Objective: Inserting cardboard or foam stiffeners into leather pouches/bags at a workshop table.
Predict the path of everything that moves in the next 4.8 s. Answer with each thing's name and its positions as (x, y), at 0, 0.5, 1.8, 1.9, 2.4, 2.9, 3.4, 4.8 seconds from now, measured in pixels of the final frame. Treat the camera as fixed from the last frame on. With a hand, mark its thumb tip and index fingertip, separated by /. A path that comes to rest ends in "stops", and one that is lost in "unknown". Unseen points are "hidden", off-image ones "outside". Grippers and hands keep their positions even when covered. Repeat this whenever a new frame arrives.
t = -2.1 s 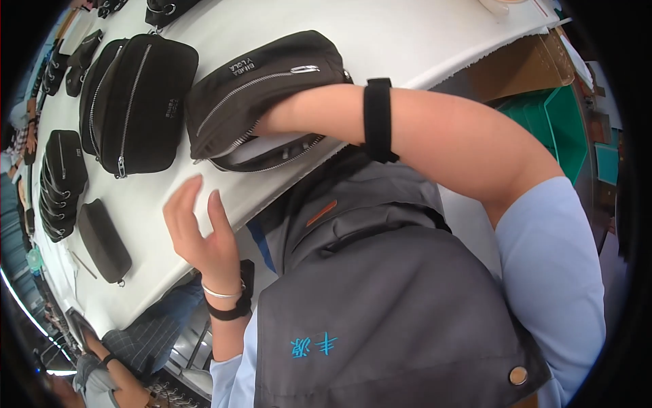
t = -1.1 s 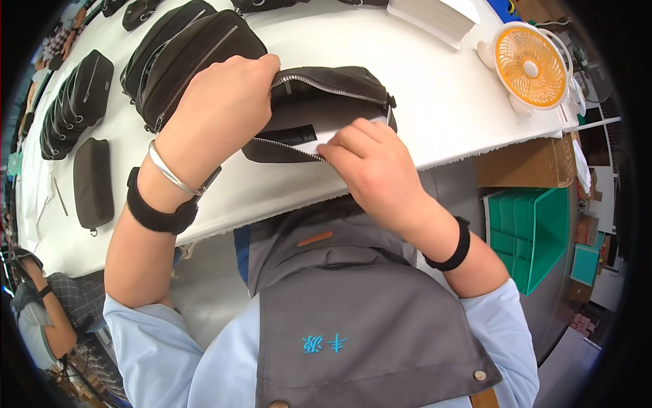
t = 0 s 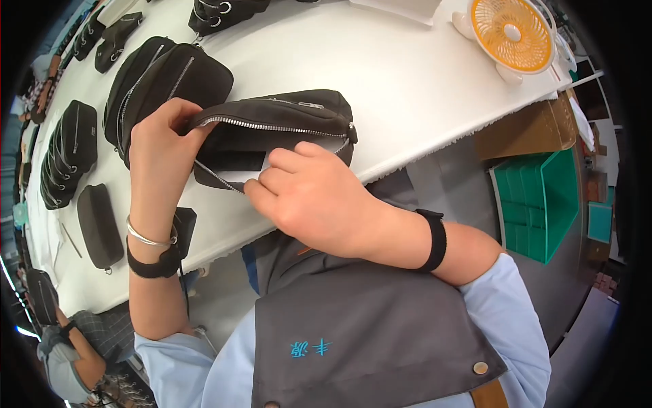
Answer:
dark zippered pouch: (277, 131) (273, 135) (283, 131) (286, 131) (302, 134) (304, 138) (319, 92) (313, 107)
white stiffener sheet: (255, 172) (234, 179) hidden hidden hidden hidden hidden hidden
left hand: (204, 121)/(198, 113) (205, 131)/(201, 116) (259, 192)/(247, 185) (262, 191)/(253, 183) (283, 193)/(283, 186) (292, 184)/(285, 176) (282, 189)/(291, 163) (261, 104)/(271, 89)
right hand: (283, 205)/(266, 186) (273, 210)/(267, 200) (293, 191)/(294, 184) (298, 189)/(301, 182) (318, 185)/(332, 175) (320, 181)/(345, 175) (321, 132)/(338, 131) (313, 142)/(309, 138)

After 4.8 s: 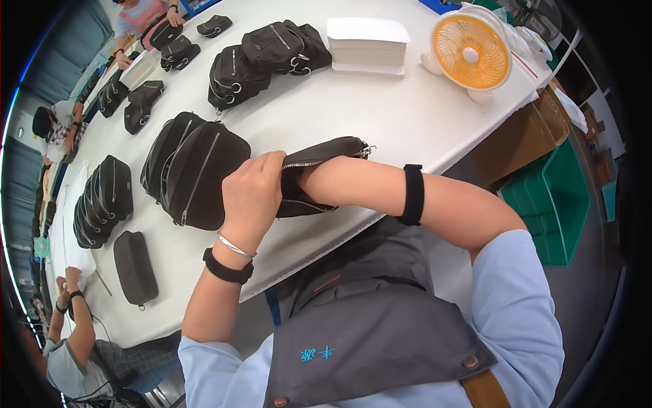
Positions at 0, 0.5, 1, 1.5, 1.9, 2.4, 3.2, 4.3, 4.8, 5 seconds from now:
dark zippered pouch: (314, 166) (309, 152) (296, 134) (312, 146) (303, 141) (306, 148) (314, 152) stops
white stiffener sheet: hidden hidden hidden (364, 35) (365, 30) (365, 29) (362, 31) (323, 231) (317, 210) (327, 202)
left hand: (274, 168)/(280, 156) (259, 155)/(271, 139) (252, 132)/(258, 123) (264, 135)/(270, 133) (268, 130)/(266, 130) (270, 131)/(270, 129) (273, 131)/(277, 128) (263, 173)/(270, 156) (269, 180)/(276, 168) (283, 178)/(287, 172)
right hand: (319, 194)/(316, 191) (321, 190)/(315, 180) (301, 173)/(298, 173) (379, 48)/(381, 30) (388, 46)/(387, 35) (390, 42)/(391, 36) (390, 31)/(388, 24) (363, 218)/(335, 214) (352, 193)/(314, 178) (352, 191)/(331, 173)

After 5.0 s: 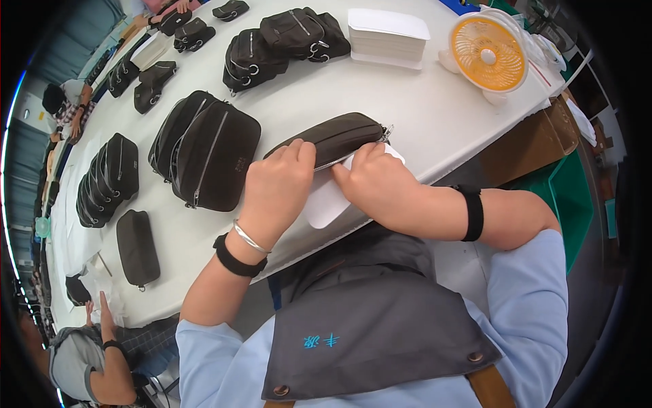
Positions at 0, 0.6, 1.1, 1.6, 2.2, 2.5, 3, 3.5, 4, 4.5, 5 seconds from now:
dark zippered pouch: (328, 139) (331, 141) (321, 141) (324, 144) (325, 144) (325, 161) (321, 163) (320, 166) (319, 155) stops
left hand: (300, 160)/(304, 154) (304, 161)/(310, 147) (334, 193)/(332, 175) (331, 178)/(323, 168) (320, 164)/(326, 151) (322, 184)/(329, 170) (320, 185)/(325, 173) (324, 187)/(326, 172) (323, 183)/(325, 173) (314, 163)/(316, 158) (319, 172)/(317, 159)
right hand: (366, 179)/(347, 159) (343, 182)/(339, 182) (335, 179)/(334, 180) (338, 179)/(333, 174) (327, 168)/(325, 162) (334, 186)/(329, 176) (322, 182)/(313, 167) (322, 182)/(313, 167) (328, 180)/(324, 173) (334, 185)/(329, 181) (331, 189)/(329, 184)

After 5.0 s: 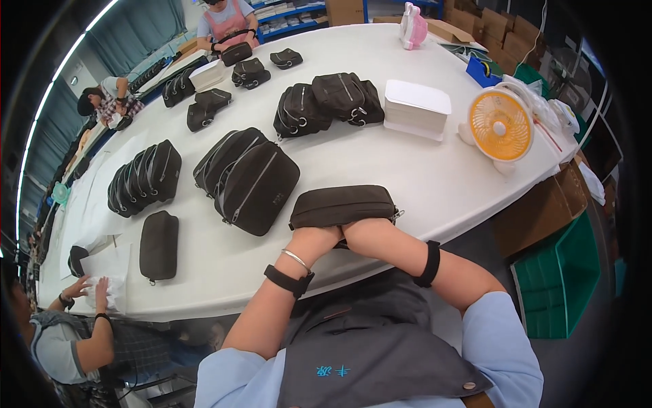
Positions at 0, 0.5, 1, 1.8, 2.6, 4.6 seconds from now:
left hand: (343, 220)/(343, 209) (348, 230)/(343, 209) (345, 223)/(343, 209) (344, 218)/(341, 207) (350, 237)/(347, 215) (336, 233)/(342, 223)
right hand: (351, 236)/(349, 232) (353, 239)/(351, 231) (352, 230)/(342, 216) (356, 225)/(345, 213) (347, 214)/(342, 205) (340, 228)/(333, 211)

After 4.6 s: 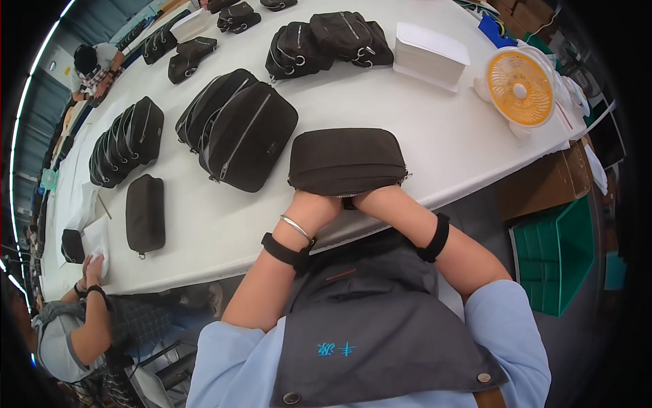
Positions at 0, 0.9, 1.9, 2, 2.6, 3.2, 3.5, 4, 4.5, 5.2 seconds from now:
left hand: (338, 186)/(345, 175) (343, 190)/(352, 171) (347, 200)/(351, 187) (347, 199)/(350, 187) (340, 184)/(343, 173) (346, 187)/(350, 169) (343, 185)/(347, 169) (361, 191)/(363, 174) (353, 176)/(354, 163) (358, 172)/(358, 157)
right hand: (344, 180)/(336, 161) (339, 188)/(331, 171) (340, 190)/(333, 179) (340, 190)/(334, 180) (343, 192)/(336, 183) (349, 194)/(343, 189) (346, 193)/(342, 188) (350, 186)/(343, 169) (350, 183)/(340, 166) (356, 172)/(345, 160)

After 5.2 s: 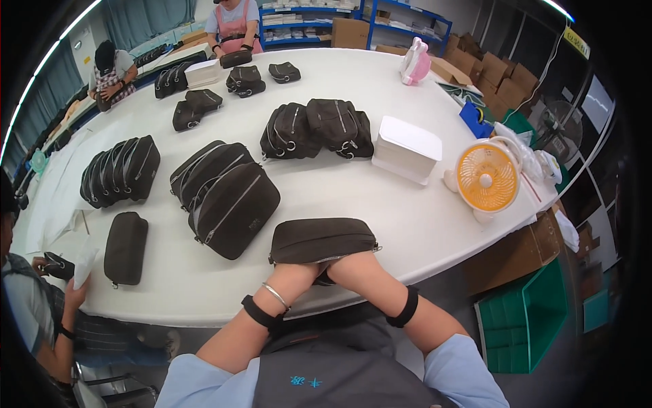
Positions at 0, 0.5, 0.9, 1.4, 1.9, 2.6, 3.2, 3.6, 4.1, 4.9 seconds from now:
dark zippered pouch: (322, 242) (327, 242) (324, 247) (322, 235) (325, 234) (325, 233) (323, 237) (324, 237) (324, 230) (319, 227)
left hand: (328, 254)/(329, 241) (335, 256)/(332, 238) (324, 255)/(324, 241) (334, 245)/(330, 231) (336, 248)/(334, 234) (331, 242)/(334, 230) (333, 249)/(332, 234) (329, 260)/(332, 245) (325, 256)/(320, 246) (315, 246)/(314, 236)

